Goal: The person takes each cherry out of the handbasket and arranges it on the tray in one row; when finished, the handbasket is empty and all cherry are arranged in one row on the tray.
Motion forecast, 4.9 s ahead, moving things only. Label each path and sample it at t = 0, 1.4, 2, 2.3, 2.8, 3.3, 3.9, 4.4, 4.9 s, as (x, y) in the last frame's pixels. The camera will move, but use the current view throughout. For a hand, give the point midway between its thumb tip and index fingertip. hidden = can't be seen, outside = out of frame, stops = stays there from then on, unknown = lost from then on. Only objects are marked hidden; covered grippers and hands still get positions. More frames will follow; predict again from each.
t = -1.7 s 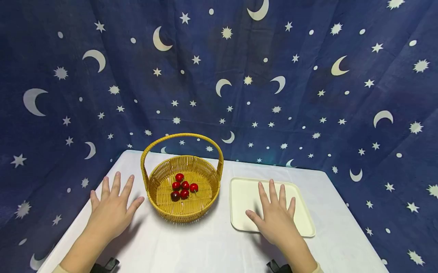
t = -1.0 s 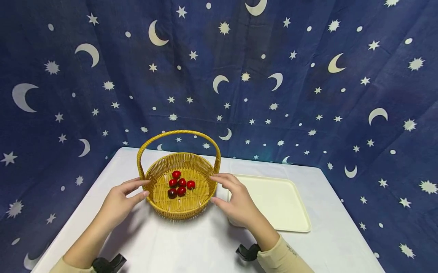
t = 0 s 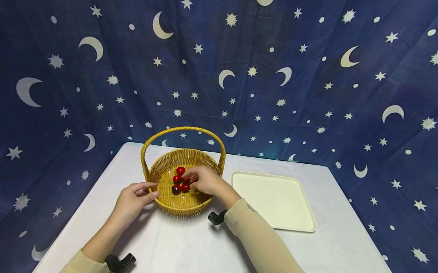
red cherry: (185, 188) (192, 181) (237, 179) stops
right hand: (187, 184) (191, 184) (237, 181) (242, 184) (238, 184) (241, 181) (238, 182) (242, 177) (211, 181)

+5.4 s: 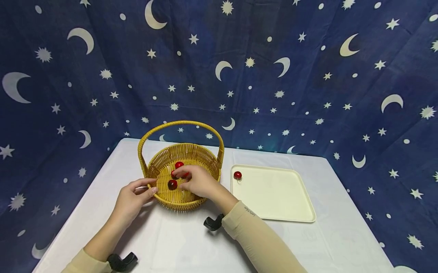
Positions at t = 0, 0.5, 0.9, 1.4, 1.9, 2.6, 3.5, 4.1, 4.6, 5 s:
dark red cherry: (172, 184) (173, 184) (176, 187) (176, 181) (209, 183) (248, 176) stops
right hand: (176, 182) (171, 186) (173, 193) (172, 185) (208, 185) (248, 179) (249, 176) (241, 171) (205, 172) (193, 168)

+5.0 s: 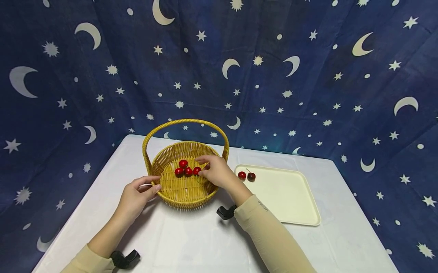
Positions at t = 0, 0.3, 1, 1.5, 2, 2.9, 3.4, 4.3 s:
red cherry: (197, 171) (197, 171) (191, 178) (189, 174) (207, 171) (262, 177) stops
right hand: (197, 167) (196, 168) (190, 181) (188, 177) (208, 174) (263, 178) stops

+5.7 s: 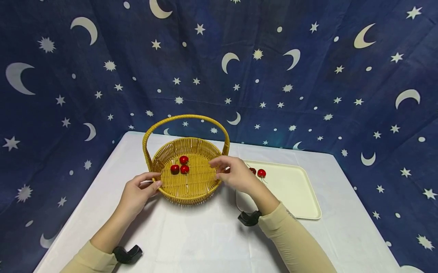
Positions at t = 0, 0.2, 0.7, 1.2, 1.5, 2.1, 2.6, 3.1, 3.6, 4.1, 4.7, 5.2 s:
red cherry: (185, 169) (185, 169) (185, 169) (188, 175) (187, 170) (232, 173) (273, 172) stops
right hand: (213, 171) (197, 168) (190, 168) (185, 176) (185, 172) (231, 174) (273, 172) (272, 175) (273, 175) (275, 172) (230, 171) (181, 168)

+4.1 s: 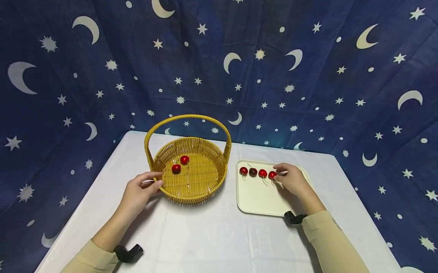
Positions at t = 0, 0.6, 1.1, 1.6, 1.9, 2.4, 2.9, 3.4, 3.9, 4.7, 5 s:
red cherry: (176, 168) (176, 168) (176, 168) (176, 168) (175, 174) (176, 175) (191, 172) (244, 184) (284, 177) stops
right hand: (276, 173) (231, 172) (182, 168) (175, 170) (174, 176) (175, 178) (190, 175) (243, 186) (284, 180) stops

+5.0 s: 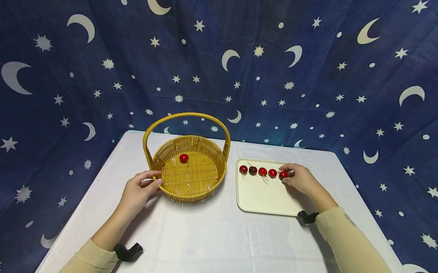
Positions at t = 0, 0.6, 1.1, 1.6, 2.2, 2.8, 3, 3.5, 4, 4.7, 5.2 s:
red cherry: (183, 158) (183, 158) (183, 158) (183, 158) (182, 158) (180, 176) (180, 178) (181, 174) (205, 166) (277, 179) (294, 180)
right hand: (283, 175) (260, 169) (211, 163) (189, 158) (186, 158) (180, 174) (181, 178) (181, 176) (206, 168) (279, 181) (296, 182)

